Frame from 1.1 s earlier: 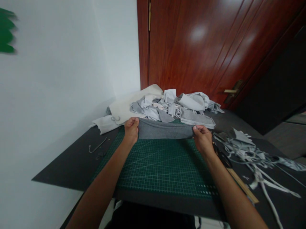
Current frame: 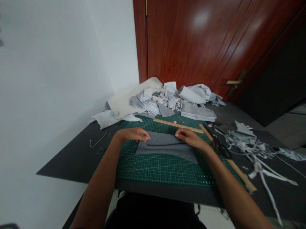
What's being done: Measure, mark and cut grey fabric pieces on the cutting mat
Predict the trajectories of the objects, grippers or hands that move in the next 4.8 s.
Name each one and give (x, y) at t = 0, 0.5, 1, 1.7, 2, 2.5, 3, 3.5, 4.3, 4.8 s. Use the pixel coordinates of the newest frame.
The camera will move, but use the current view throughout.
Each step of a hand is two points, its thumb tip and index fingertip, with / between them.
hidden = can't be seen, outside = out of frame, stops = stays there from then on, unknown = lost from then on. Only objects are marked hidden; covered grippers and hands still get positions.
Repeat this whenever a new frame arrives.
grey rectangular fabric piece: (165, 145) (171, 145) (173, 146) (165, 146) (164, 147) (169, 146) (163, 141) (166, 142) stops
left hand: (147, 142)/(148, 140) (170, 148)/(174, 142) (176, 166)/(176, 145) (178, 189)/(175, 159) (173, 181)/(168, 153) (168, 174)/(165, 151) (159, 158)/(159, 148) (156, 151)/(154, 152) (154, 152)/(154, 152) (148, 157)/(150, 157)
right hand: (175, 136)/(178, 138) (176, 151)/(171, 142) (174, 140)/(174, 139) (171, 141)/(170, 141) (170, 145)/(165, 141) (182, 135)/(179, 131) (162, 155)/(161, 150) (159, 155)/(160, 150) (161, 151)/(161, 151) (160, 157)/(159, 158)

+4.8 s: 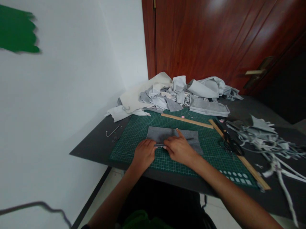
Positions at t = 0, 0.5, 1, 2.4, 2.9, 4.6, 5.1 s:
grey rectangular fabric piece: (171, 135) (174, 139) (176, 141) (174, 144) (173, 145) stops
left hand: (155, 147)/(157, 147) (153, 150)/(155, 151) (148, 154)/(154, 153) (146, 160)/(150, 159) (172, 175)/(156, 150) (172, 181)/(160, 153) (171, 178)/(161, 153)
right hand: (166, 148)/(165, 149) (160, 150)/(161, 152) (157, 154)/(157, 154) (165, 160)/(152, 161) (164, 161)/(155, 166) unknown

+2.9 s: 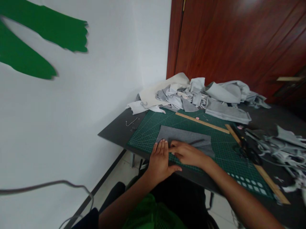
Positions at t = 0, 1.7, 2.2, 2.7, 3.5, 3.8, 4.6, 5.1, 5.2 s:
left hand: (182, 167)/(168, 143) (181, 172)/(171, 146) (179, 169)/(173, 146) (179, 170)/(172, 146) (182, 142)/(175, 147) (183, 143)/(184, 142) (189, 147)/(191, 147) (187, 149)/(192, 146) (187, 149)/(193, 147)

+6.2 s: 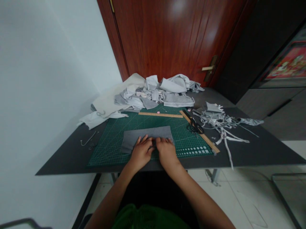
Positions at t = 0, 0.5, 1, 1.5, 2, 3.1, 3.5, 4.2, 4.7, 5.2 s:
left hand: (151, 148)/(155, 147) (151, 148)/(153, 150) (153, 148)/(155, 150) (165, 146)/(161, 144) (164, 148)/(165, 149) (170, 147)/(168, 147) (167, 144)/(168, 147) (168, 150)/(175, 150) (169, 152)/(178, 148) (181, 170)/(176, 149)
right hand: (160, 144)/(158, 143) (163, 143)/(159, 142) (164, 142)/(162, 142) (169, 142)/(164, 144) (174, 143)/(166, 145) (173, 142)/(169, 145) (174, 143)/(169, 143) (178, 144)/(174, 147) (180, 138)/(174, 137) (190, 129)/(188, 124)

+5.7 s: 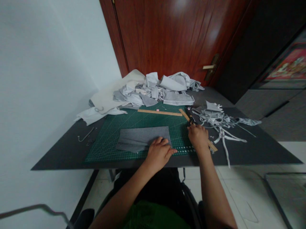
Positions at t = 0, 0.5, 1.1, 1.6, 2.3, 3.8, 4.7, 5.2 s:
grey rectangular fabric piece: (143, 139) (143, 139) (143, 139) (143, 139) (140, 143) (147, 145) stops
black tailor scissors: (192, 122) (192, 121) (196, 122) (195, 120) (162, 131) (162, 134) (169, 129) (169, 132)
left hand: (177, 151)/(170, 153) (169, 145)/(168, 134) (174, 151)/(170, 135) (177, 158)/(168, 136) (163, 142)/(158, 134) (146, 164)/(138, 150) (145, 161)/(139, 148) (144, 160)/(138, 148)
right hand: (189, 128)/(191, 128) (189, 128)/(190, 129) (199, 121)/(197, 123) (198, 117)/(194, 119) (160, 135)/(162, 136) (161, 135)/(164, 138) (173, 138)/(172, 129) (178, 140)/(172, 135)

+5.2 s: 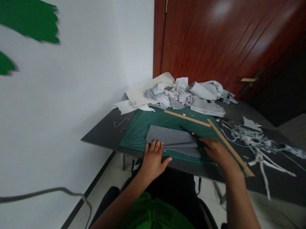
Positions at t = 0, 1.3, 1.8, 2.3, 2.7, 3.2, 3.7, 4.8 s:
left hand: (170, 157)/(165, 144) (158, 144)/(158, 143) (158, 147)/(157, 141) (152, 144)/(154, 144) (151, 148)/(153, 143) (150, 147)/(152, 149) (151, 150)/(151, 148) (143, 149)/(148, 148)
right hand: (204, 148)/(197, 141) (164, 142)/(163, 145) (162, 144)/(159, 144) (156, 147)/(156, 143) (157, 147)/(155, 147) (154, 150)/(150, 145) (155, 148)/(151, 150) (154, 156)/(145, 152)

